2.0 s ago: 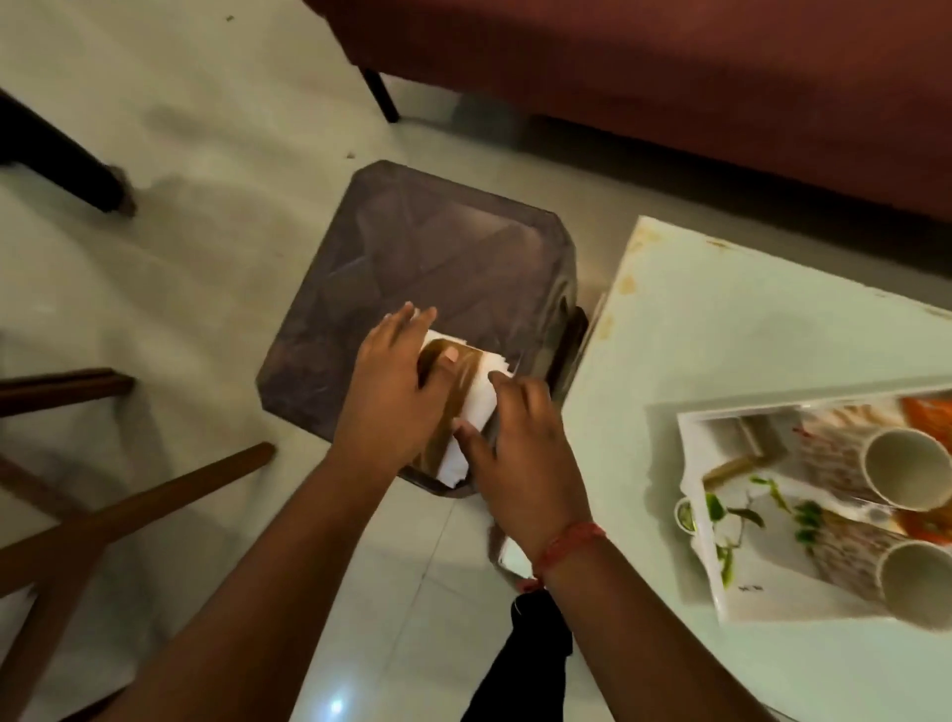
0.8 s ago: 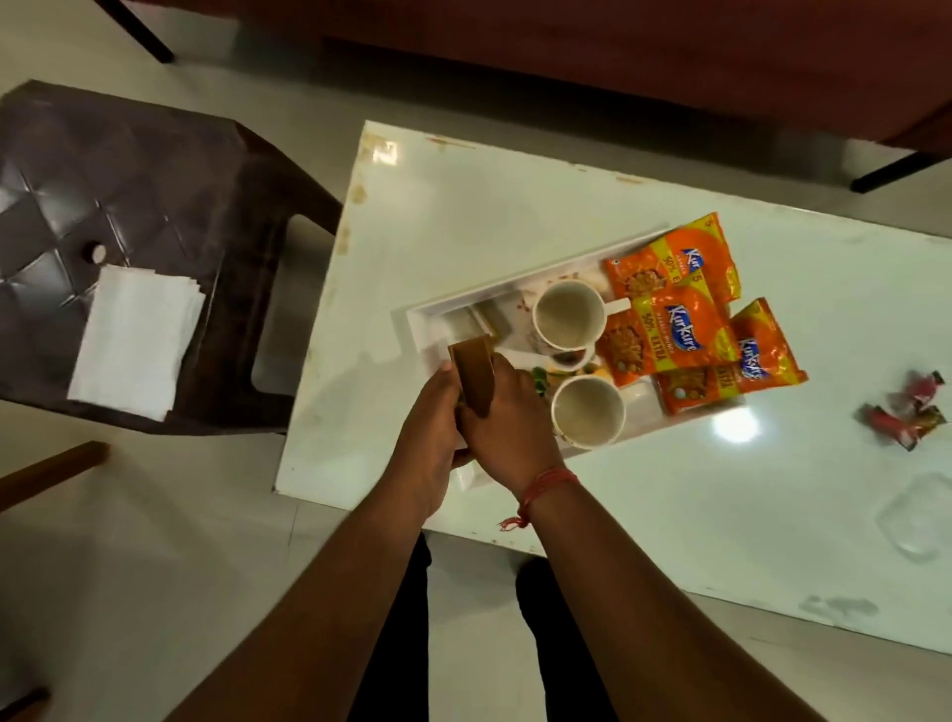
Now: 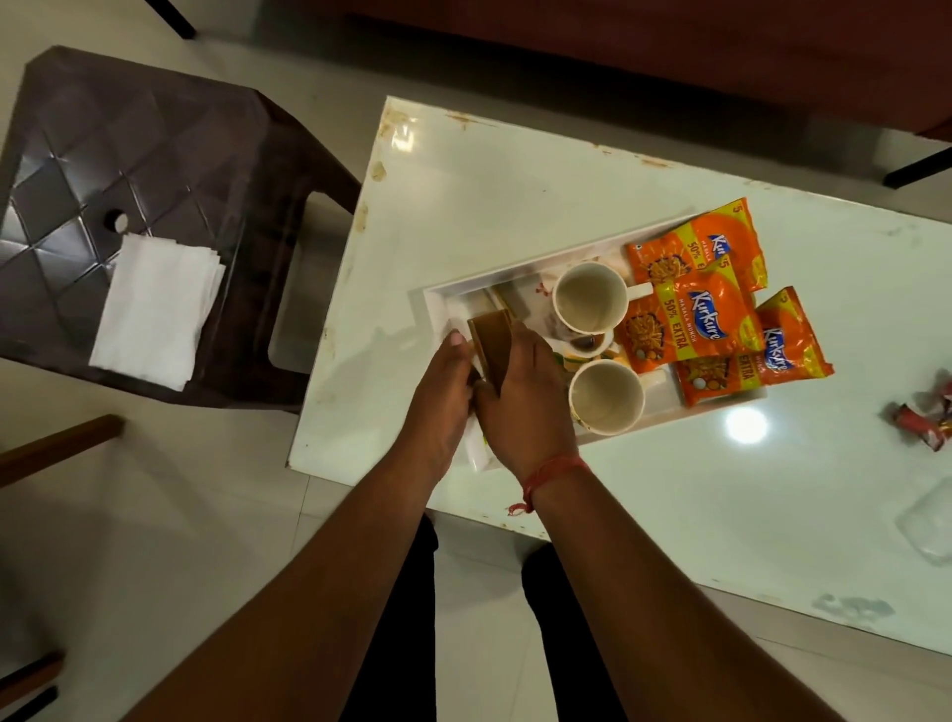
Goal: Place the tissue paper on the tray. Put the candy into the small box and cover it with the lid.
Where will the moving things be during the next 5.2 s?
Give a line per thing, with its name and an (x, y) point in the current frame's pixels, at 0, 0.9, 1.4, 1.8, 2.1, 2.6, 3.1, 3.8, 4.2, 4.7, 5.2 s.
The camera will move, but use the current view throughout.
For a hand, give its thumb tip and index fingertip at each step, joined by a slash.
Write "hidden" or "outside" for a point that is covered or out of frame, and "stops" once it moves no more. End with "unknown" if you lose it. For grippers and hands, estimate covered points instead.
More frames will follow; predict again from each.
brown wooden napkin holder: (495, 345) (511, 360) stops
stack of white tissue paper: (158, 310) (196, 314) (222, 366) (329, 426) (432, 387) (476, 356) (485, 367) (510, 379) (507, 371) stops
left hand: (461, 338)/(489, 338) (141, 338)/(128, 329) (165, 383)/(176, 383) (289, 403)/(311, 390) (413, 374)/(437, 369) (465, 327)/(501, 343) (489, 341)/(478, 320) (500, 317)/(512, 303) (488, 315)/(491, 303) (481, 336)/(471, 314) (449, 375)/(422, 357)
right hand: (480, 380)/(516, 322) (173, 321)/(204, 319) (210, 355)/(223, 348) (318, 418)/(329, 386) (454, 386)/(451, 358) (488, 423)/(469, 402) (510, 403)/(503, 403) (523, 412)/(514, 409) (524, 420)/(545, 399) (536, 430)/(540, 418) (722, 324)/(719, 316)

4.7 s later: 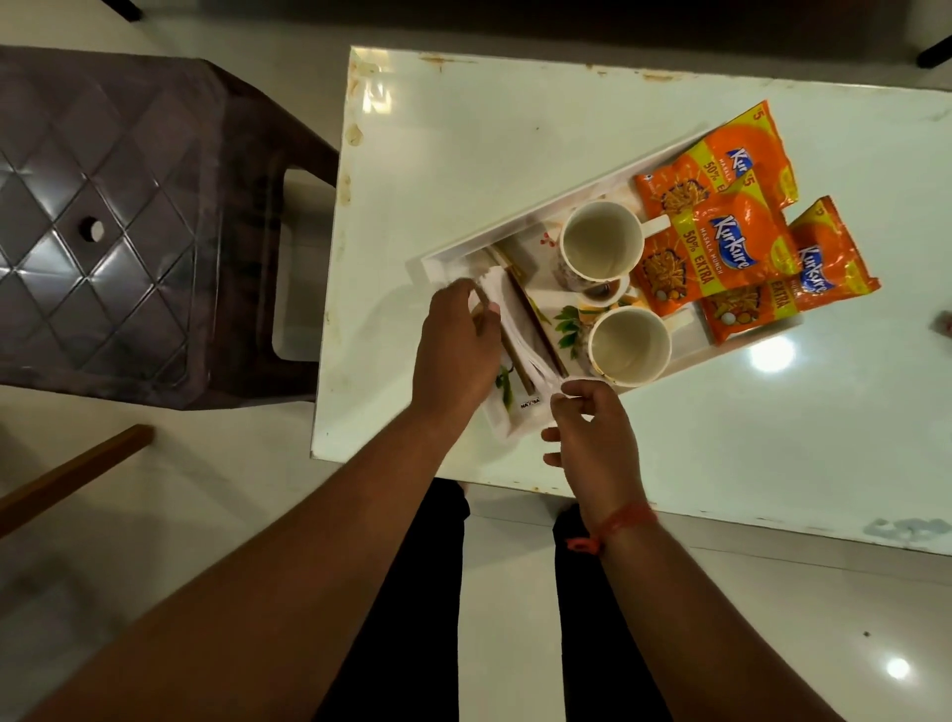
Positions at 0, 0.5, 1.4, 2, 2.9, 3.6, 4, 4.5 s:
brown wooden napkin holder: (531, 327) (531, 327) (520, 321) (543, 278) (603, 262) (622, 256) stops
stack of white tissue paper: (519, 330) (521, 335) (513, 332) (538, 286) (596, 265) (616, 267) stops
white serving tray: (613, 286) (610, 289) (605, 288) (634, 266) (688, 271) (707, 271) (725, 277) (725, 277)
left hand: (489, 302)/(476, 279) (461, 348)/(429, 332) (425, 315)/(451, 332) (444, 232)/(465, 263) (517, 188)/(529, 234) (535, 178)/(540, 220) (616, 197)/(569, 177) (889, 277)/(857, 185)
right hand: (559, 394)/(562, 381) (756, 253)/(752, 244) (830, 126)/(792, 213) (911, 153)/(834, 233) outside/(885, 273) outside/(912, 284) outside (936, 310)/outside

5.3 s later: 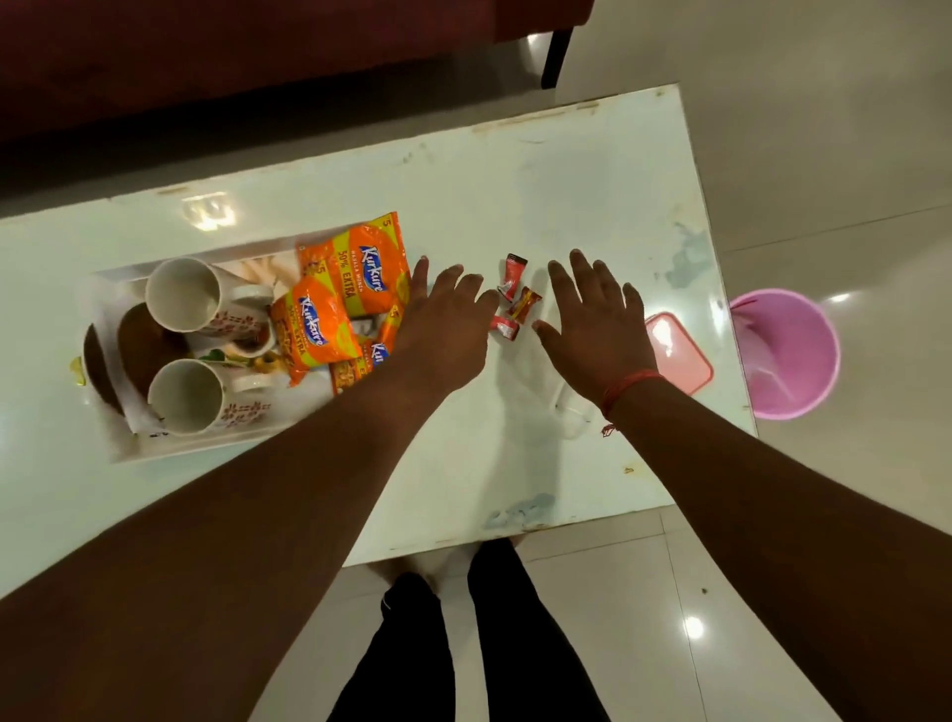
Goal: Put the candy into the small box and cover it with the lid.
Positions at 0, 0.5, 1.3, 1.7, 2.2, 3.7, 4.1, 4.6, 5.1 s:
red wrapped candy: (512, 275) (512, 275) (512, 275) (512, 275) (508, 282) (599, 396) hidden hidden hidden
red wrapped candy: (503, 325) (508, 330) (580, 396) (580, 403) (580, 403) (580, 403) hidden hidden hidden
gold and red wrapped candy: (524, 305) (554, 330) (606, 373) (581, 375) (581, 375) (581, 375) hidden hidden hidden
pink plastic lid: (677, 354) (677, 354) (677, 354) (677, 354) (677, 354) (685, 345) (602, 354) (594, 383) (598, 384)
left hand: (482, 329)/(491, 287) (487, 334)/(493, 304) (580, 395)/(568, 377) (568, 361)/(543, 311) (526, 326)/(490, 264) (577, 340)/(561, 302) (586, 347)/(587, 330) (565, 354)/(571, 333) (570, 362)/(573, 332)
right hand: (541, 321)/(558, 265) (531, 317)/(520, 293) (607, 383)/(625, 374) (611, 342)/(621, 328) (531, 289)/(518, 270) (656, 375)/(699, 349) (605, 390)/(597, 362) (614, 405)/(641, 377) (626, 405)/(650, 368)

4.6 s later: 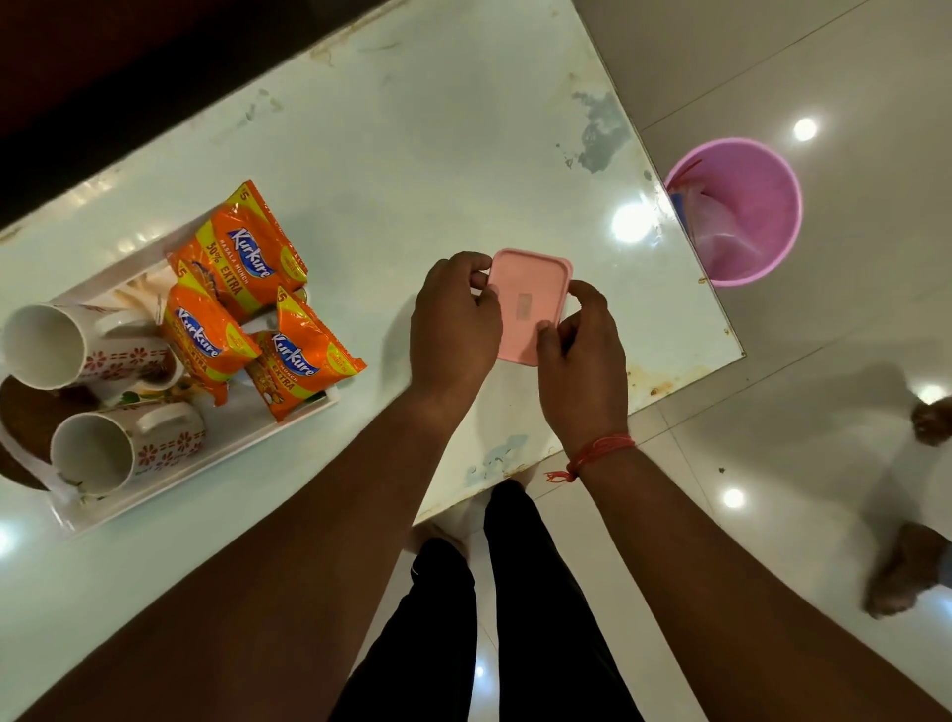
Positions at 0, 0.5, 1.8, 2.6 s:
small clear plastic box: (528, 317) (531, 315) (420, 260) (386, 250)
pink plastic lid: (527, 305) (537, 298) (375, 248) (316, 262)
left hand: (483, 284)/(484, 259) (493, 291)/(489, 256) (403, 290)/(378, 236) (352, 264)/(327, 204)
right hand: (550, 322)/(573, 283) (565, 319)/(581, 270) (452, 253)/(449, 197) (421, 224)/(435, 165)

